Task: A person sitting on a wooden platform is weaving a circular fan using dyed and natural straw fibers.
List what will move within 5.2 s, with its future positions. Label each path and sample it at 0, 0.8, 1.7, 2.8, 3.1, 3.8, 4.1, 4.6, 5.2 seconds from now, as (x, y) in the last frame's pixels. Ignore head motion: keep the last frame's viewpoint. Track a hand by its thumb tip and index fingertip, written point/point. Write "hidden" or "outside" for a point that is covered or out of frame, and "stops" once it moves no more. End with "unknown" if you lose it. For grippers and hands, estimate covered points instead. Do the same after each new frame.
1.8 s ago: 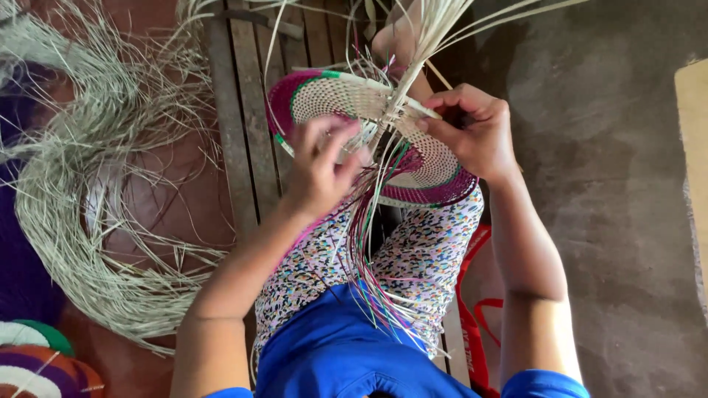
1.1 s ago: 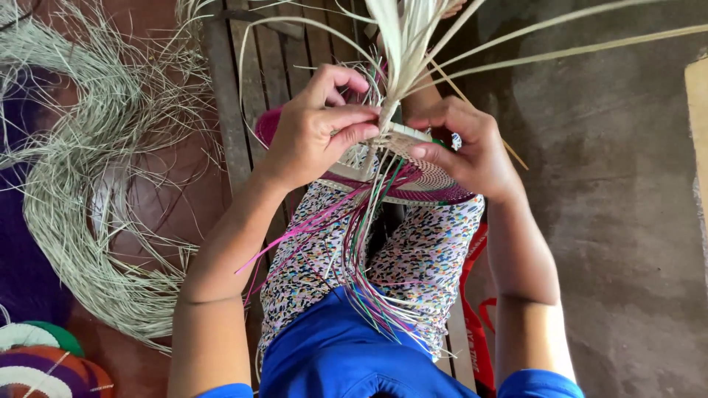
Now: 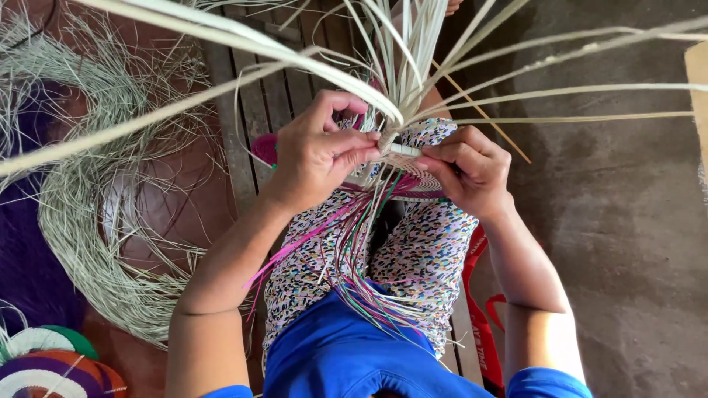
round woven straw fan with magenta and green bands: (371, 164) (378, 133) (368, 144) (375, 163) (376, 163) (369, 160) (365, 162) (373, 153) (374, 150)
left hand: (378, 144)/(374, 140) (305, 168)/(313, 147) (386, 154)/(385, 147) (378, 188)/(388, 179) (390, 189)/(393, 178) (394, 180)/(391, 180) (386, 177)/(381, 177) (399, 170)/(394, 169) (396, 167)/(393, 165)
right hand: (417, 155)/(427, 152) (430, 111)/(427, 92) (424, 129)/(422, 113) (428, 182)/(443, 163) (429, 181)/(442, 167) (431, 170)/(442, 159) (426, 169)/(436, 152) (439, 171)/(435, 128) (439, 153)/(437, 126)

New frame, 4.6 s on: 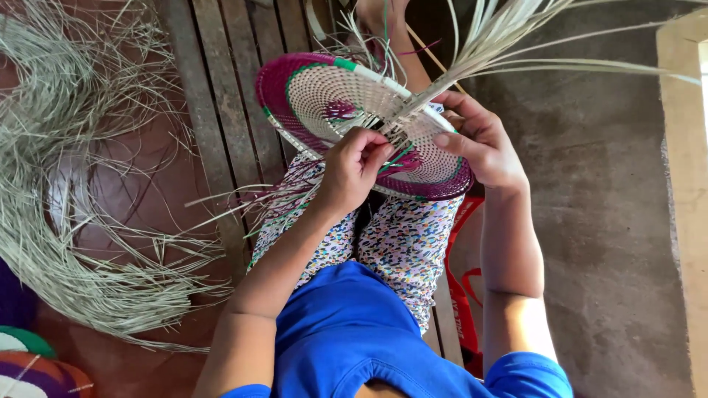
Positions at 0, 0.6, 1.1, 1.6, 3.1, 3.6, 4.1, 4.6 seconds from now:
left hand: (390, 145)/(384, 144) (387, 141)/(383, 139) (398, 145)/(389, 142) (388, 141)/(380, 141) (362, 152)/(365, 148) (373, 127)/(370, 116) (381, 132)/(375, 116) (393, 132)/(388, 119)
right hand: (433, 144)/(428, 99) (433, 126)/(430, 96) (435, 123)/(429, 95) (438, 117)/(425, 94) (412, 140)/(413, 109) (431, 114)/(422, 83) (432, 111)/(417, 65) (435, 119)/(412, 73)

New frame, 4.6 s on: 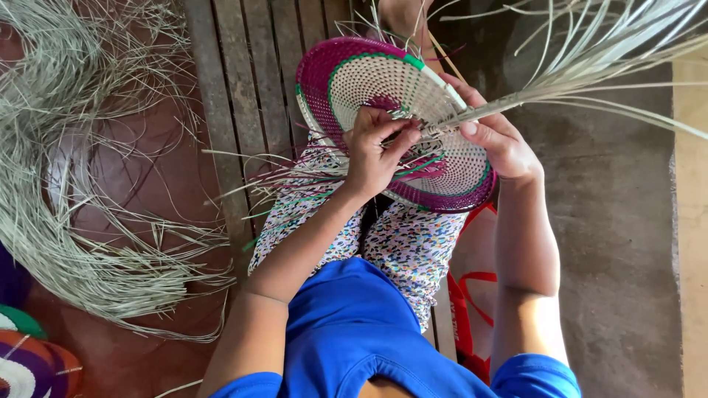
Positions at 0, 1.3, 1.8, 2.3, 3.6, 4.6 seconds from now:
round woven straw fan with magenta and green bands: (395, 125) (389, 79) (448, 71) (521, 56) (354, 184) (347, 182)
left hand: (416, 133)/(411, 120) (357, 189)/(355, 195) (352, 58)/(356, 49) (368, 14)/(377, 27) (287, 211)/(269, 189) outside
right hand: (465, 124)/(442, 77) (454, 162)/(468, 140) (516, 123)/(533, 138) (628, 124)/(642, 93) (456, 114)/(460, 106) (445, 81)/(463, 67)

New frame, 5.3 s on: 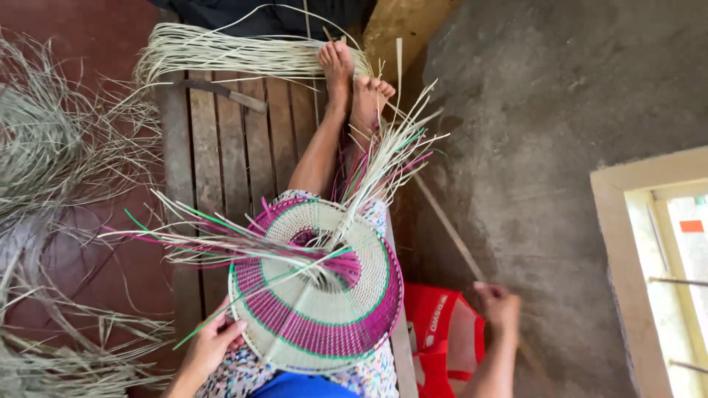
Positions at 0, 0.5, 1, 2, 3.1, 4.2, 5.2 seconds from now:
round woven straw fan with magenta and green bands: (316, 284) (320, 273) (337, 278) (333, 274) (368, 240) (330, 289) (330, 290)
long thin pale stick: (456, 238) (541, 254) (553, 189) (196, 85) (261, 216) stops
left hand: (339, 43)/(337, 31) (337, 48)/(336, 38) (279, 217)/(274, 209) (184, 167)/(183, 147) (357, 282)/(348, 242) (377, 212)/(375, 204) (341, 295)/(338, 291)
right hand: (480, 282)/(481, 289) (593, 345)/(605, 362) (510, 276)/(509, 263) (379, 209)/(388, 198) (454, 285)/(454, 270) (397, 283)/(410, 267) (373, 258)/(377, 247)

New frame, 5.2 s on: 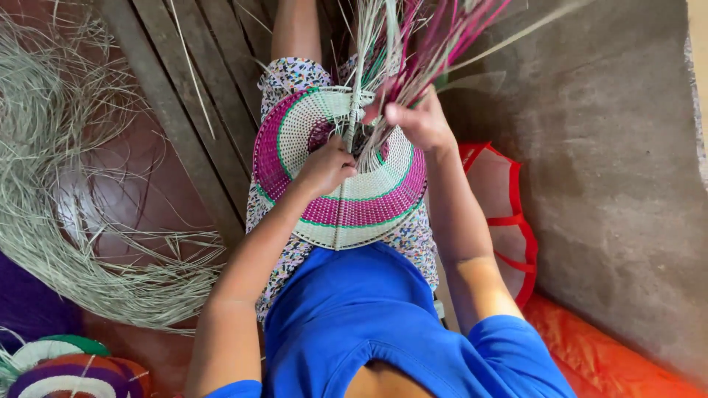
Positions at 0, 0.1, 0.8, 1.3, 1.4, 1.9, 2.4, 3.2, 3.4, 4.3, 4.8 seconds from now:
left hand: (356, 174)/(354, 171) (358, 171)/(353, 168) (357, 173)/(353, 167) (360, 176)/(353, 168) (360, 175)/(352, 169) (358, 174)/(353, 169) (355, 157)/(350, 155) (360, 173)/(355, 178) (362, 184)/(354, 168) (373, 175)/(360, 172) (372, 174)/(357, 176)
right hand: (370, 114)/(373, 102) (361, 154)/(359, 125) (359, 118)/(364, 108) (351, 126)/(361, 120) (350, 116)/(363, 110) (372, 159)/(378, 146) (347, 195)/(361, 180) (357, 179)/(363, 173) (367, 195)/(375, 188) (385, 174)/(390, 170) (380, 204)/(387, 196)

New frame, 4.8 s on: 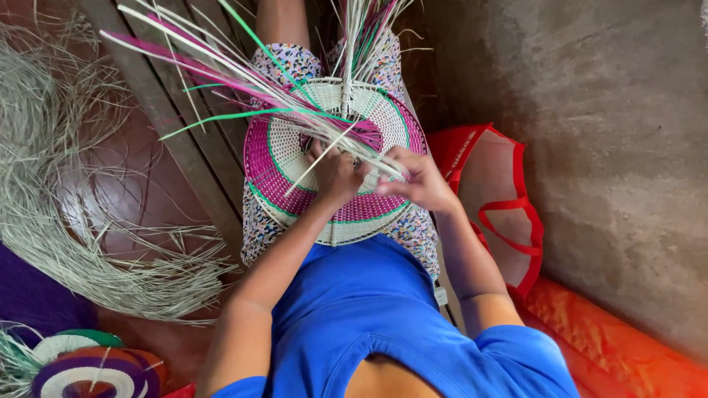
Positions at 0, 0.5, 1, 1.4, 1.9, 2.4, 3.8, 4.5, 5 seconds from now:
round woven straw fan with magenta and green bands: (335, 161) (335, 162) (334, 161) (335, 162) (335, 160) (336, 161) (322, 150) (300, 145) (301, 141)
left hand: (367, 162)/(352, 164) (366, 167)/(355, 161) (370, 165)/(357, 158) (371, 163)/(361, 162) (377, 158)/(358, 155) (375, 164)/(360, 148) (368, 152)/(355, 137) (356, 162)/(333, 159) (349, 158)/(340, 164)
right hand: (373, 193)/(381, 185) (366, 177)/(369, 171) (368, 170)/(373, 165) (373, 169)/(378, 165) (384, 172)/(391, 162) (378, 172)/(381, 164) (374, 160)/(373, 157) (360, 164)/(370, 165) (356, 157)/(354, 153)

